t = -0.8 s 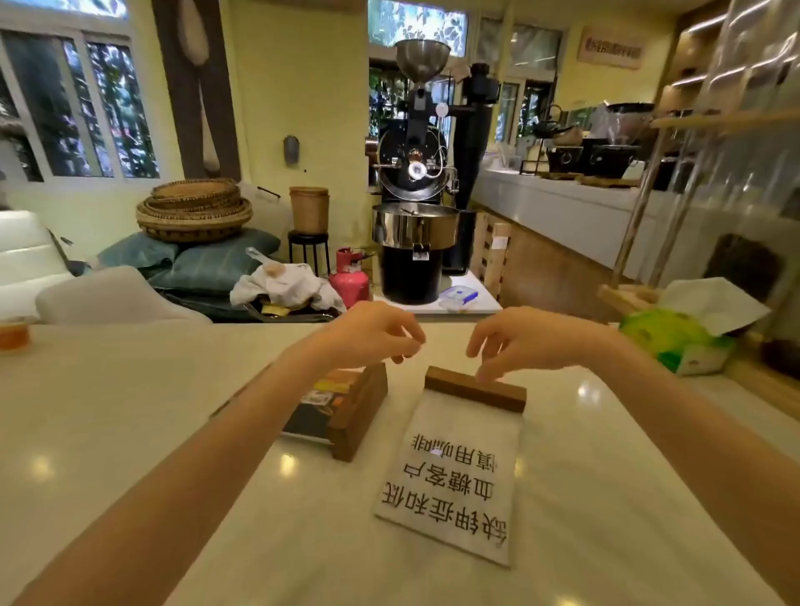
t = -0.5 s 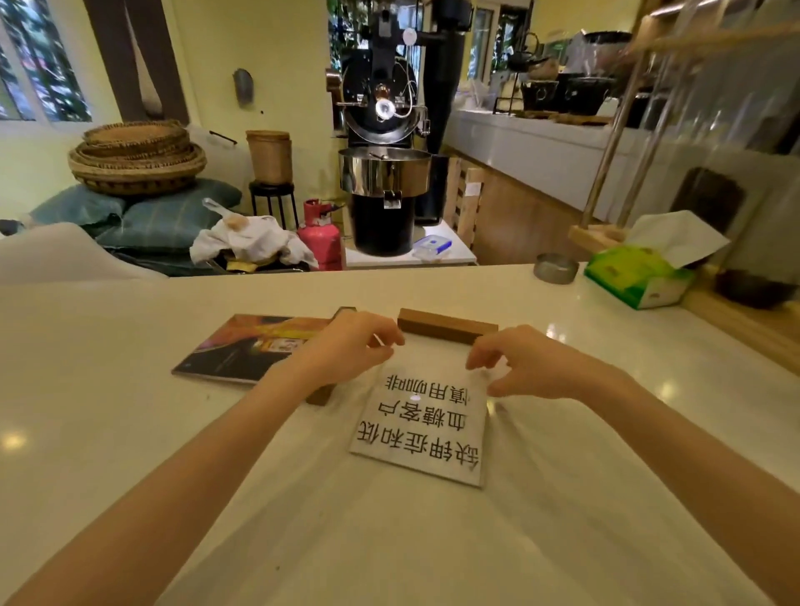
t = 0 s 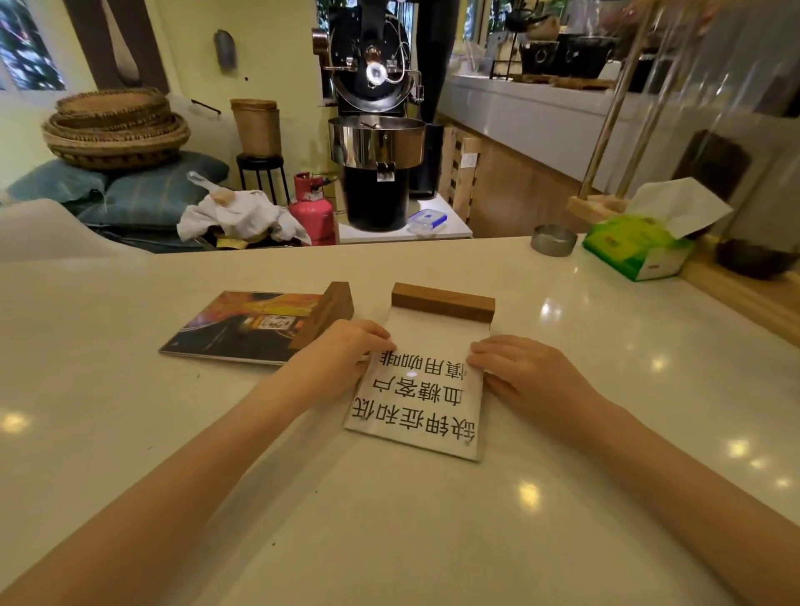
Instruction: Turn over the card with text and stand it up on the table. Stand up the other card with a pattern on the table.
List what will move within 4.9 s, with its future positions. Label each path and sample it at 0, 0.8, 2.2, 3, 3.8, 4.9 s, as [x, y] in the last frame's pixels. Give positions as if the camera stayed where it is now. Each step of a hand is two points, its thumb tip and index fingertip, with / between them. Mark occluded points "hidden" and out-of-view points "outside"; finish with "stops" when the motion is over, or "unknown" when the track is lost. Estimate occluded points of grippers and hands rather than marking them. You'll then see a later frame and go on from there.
white text card with wooden base: [422, 372] [449, 258] [454, 238] stops
colorful picture card with wooden base: [259, 326] [259, 326] [270, 318] [261, 323] [264, 271] [313, 282]
left hand: [373, 358]/[402, 337] [403, 256]/[405, 244] [260, 309]/[261, 292] [241, 355]/[241, 355] [232, 306]/[212, 291] [288, 340]/[273, 309]
right hand: [484, 382]/[473, 367] [495, 273]/[494, 270] [343, 296]/[338, 285] [297, 290]/[297, 297] [311, 268]/[304, 263] [507, 262]/[506, 267]

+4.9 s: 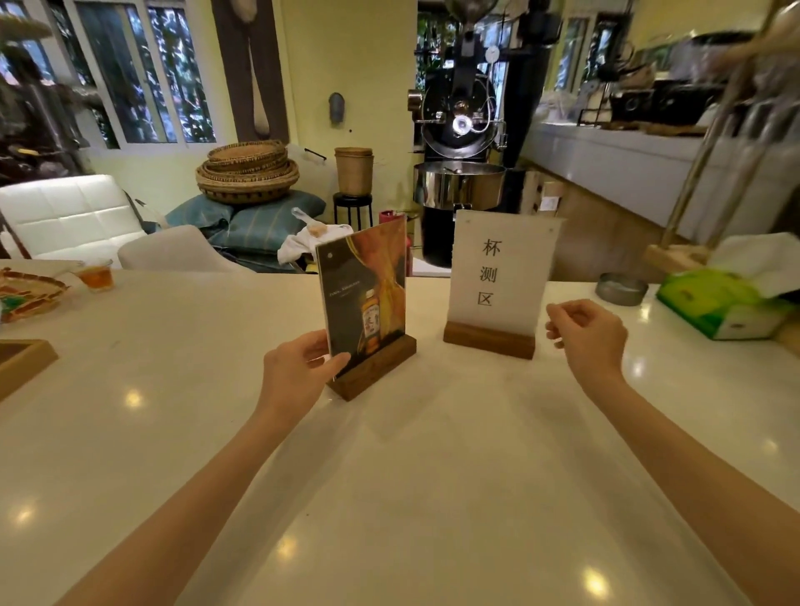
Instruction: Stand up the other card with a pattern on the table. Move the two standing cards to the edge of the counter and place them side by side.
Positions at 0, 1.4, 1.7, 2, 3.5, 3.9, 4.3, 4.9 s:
white text card with wooden base: [500, 285] [639, 312] [750, 323] outside outside outside stops
colorful picture card with wooden base: [366, 304] [525, 310] [635, 317] [730, 317] outside outside outside outside
left hand: [345, 350]/[337, 324] [525, 353]/[530, 355] [638, 365]/[634, 356] [742, 376]/[734, 364] outside outside outside outside
right hand: [553, 305]/[553, 309] [663, 357]/[680, 361] [767, 375]/[796, 380] outside outside outside outside outside

